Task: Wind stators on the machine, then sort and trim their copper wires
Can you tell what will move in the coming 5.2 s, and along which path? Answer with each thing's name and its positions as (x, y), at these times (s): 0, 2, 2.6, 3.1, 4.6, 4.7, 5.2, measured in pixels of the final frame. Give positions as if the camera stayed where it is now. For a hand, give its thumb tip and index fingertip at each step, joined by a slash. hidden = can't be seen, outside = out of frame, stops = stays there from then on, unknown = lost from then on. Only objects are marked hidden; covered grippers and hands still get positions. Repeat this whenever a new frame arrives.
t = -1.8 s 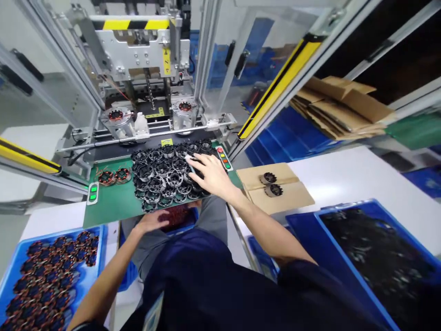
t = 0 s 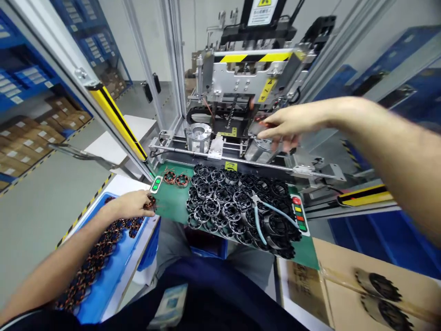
copper-wound stator: (150, 202) (165, 190) stops
unwound steel and black stator: (378, 285) (345, 267) (220, 249) (228, 263) (211, 223) (199, 215) (191, 216)
unwound steel and black stator: (383, 312) (368, 309) (278, 266) (246, 246) (259, 143) (278, 129) (272, 135)

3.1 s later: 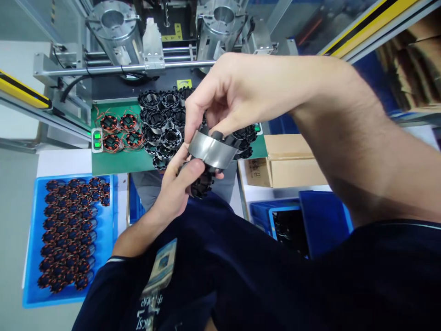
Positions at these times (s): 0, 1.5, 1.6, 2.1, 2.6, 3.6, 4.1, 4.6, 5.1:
unwound steel and black stator: (198, 180) (165, 141) (149, 139) (136, 140) (137, 141) (127, 138) (128, 141) (108, 82) (103, 12)
unwound steel and black stator: (213, 148) (207, 6) outside (224, 3) (223, 3) (222, 17) (222, 24) stops
left hand: (203, 156)/(210, 151) (163, 128)/(168, 137) (146, 137)/(150, 139) (114, 142)/(154, 139) (145, 154)/(140, 141) (154, 149)/(127, 132) (164, 149)/(133, 136) (131, 154)/(100, 144) (107, 157)/(101, 160)
right hand: (198, 154)/(185, 144) (209, 46)/outside (225, 17)/outside (227, 27)/outside (230, 21)/outside (131, 63)/(129, 66) (148, 148)/(129, 131) (124, 98)/(126, 72) (111, 40)/(105, 4)

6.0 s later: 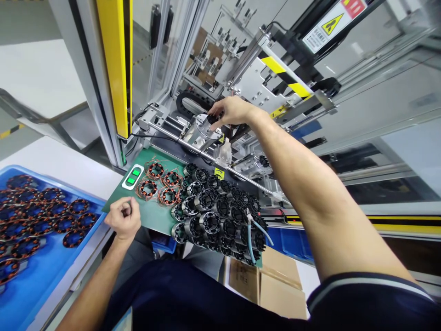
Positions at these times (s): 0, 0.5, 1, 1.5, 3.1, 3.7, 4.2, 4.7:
copper-wound stator: (147, 189) (147, 189) (147, 189) (147, 189) (150, 275) (180, 311) (201, 303) (196, 289)
left hand: (133, 199)/(128, 198) (134, 200)/(132, 199) (131, 202)/(131, 201) (130, 200)/(128, 199) (138, 279)/(156, 245) outside/(189, 294) outside/(208, 280) unknown
right hand: (206, 131)/(207, 117) (204, 128)/(209, 118) (191, 97)/(183, 102) (240, 85)/(217, 95) (264, 244)/(259, 232) (270, 263)/(270, 250) (214, 329)/(210, 321) outside

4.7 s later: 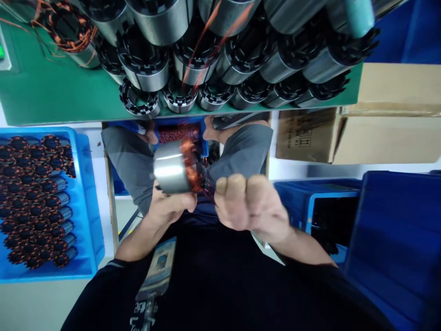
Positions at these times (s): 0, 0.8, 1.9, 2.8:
copper-wound stator: (176, 167) (209, 170) (182, 177) (192, 176)
right hand: (254, 237)/(249, 222) (223, 204)/(219, 204) (203, 232)/(192, 225) (210, 200)/(221, 187)

